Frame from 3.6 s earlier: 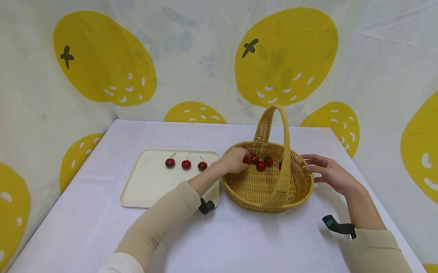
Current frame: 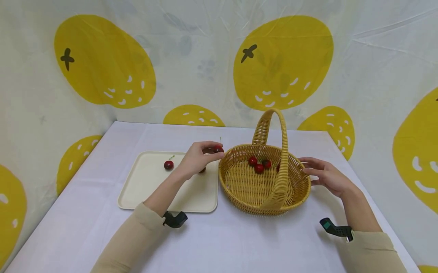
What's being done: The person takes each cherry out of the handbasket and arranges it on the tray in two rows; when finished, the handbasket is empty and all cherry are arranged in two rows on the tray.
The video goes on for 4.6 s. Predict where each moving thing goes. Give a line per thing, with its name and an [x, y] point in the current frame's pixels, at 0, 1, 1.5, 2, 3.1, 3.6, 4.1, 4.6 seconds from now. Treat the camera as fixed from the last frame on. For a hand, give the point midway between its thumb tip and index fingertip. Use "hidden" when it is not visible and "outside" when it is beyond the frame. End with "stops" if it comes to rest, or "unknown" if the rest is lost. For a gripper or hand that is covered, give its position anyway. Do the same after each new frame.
red cherry: [218, 150] [191, 155] [178, 155] [164, 153] [152, 162] stops
left hand: [228, 152] [199, 156] [185, 156] [171, 154] [159, 164] [160, 165] [158, 164] [163, 156]

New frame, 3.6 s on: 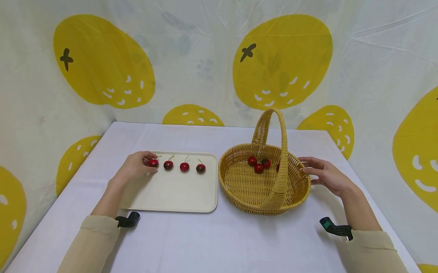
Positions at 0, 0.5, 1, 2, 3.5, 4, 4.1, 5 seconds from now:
left hand: [160, 165] [158, 165] [162, 156] [213, 152] [261, 165] [267, 167] [267, 167] [265, 172]

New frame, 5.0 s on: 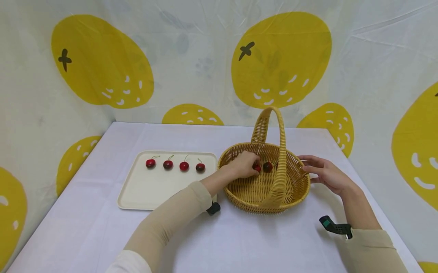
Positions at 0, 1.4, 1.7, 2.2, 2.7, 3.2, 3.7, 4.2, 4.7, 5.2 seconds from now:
red cherry: [257, 168] [246, 164] [240, 165] [228, 167] [213, 175] [204, 183] [199, 185] stops
left hand: [264, 171] [252, 166] [247, 166] [234, 169] [219, 178] [210, 185] [205, 188] [204, 188] [205, 188] [206, 178]

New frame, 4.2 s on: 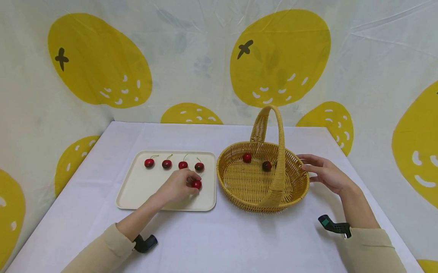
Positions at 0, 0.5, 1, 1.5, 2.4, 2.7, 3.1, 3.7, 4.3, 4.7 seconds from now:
red cherry: [247, 158] [247, 158] [247, 158] [247, 158] [247, 158] [247, 157] [250, 159] [251, 164] stops
left hand: [203, 187] [204, 187] [205, 177] [226, 162] [255, 161] [257, 159] [258, 161] [258, 164] stops

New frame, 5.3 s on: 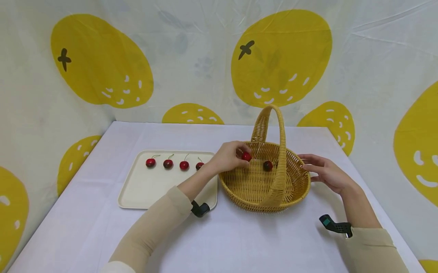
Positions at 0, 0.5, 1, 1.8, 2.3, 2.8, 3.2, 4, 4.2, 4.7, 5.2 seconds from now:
red cherry: [246, 157] [240, 157] [231, 158] [205, 165] [191, 171] [185, 180] [181, 181] stops
left hand: [254, 159] [248, 158] [237, 160] [212, 166] [199, 173] [191, 182] [188, 183] [189, 175] [196, 171] [223, 167] [246, 164]

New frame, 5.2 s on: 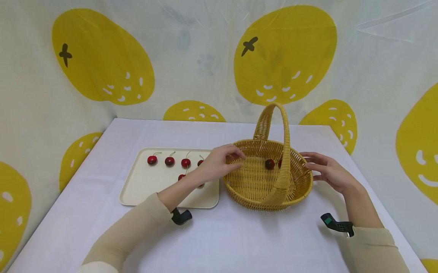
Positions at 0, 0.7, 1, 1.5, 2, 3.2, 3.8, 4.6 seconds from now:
dark red cherry: [270, 164] [270, 164] [270, 164] [269, 164] [269, 164] [262, 164] [250, 153] [228, 151]
left hand: [248, 163] [273, 161] [277, 164] [279, 164] [278, 165] [269, 167] [258, 155] [235, 152]

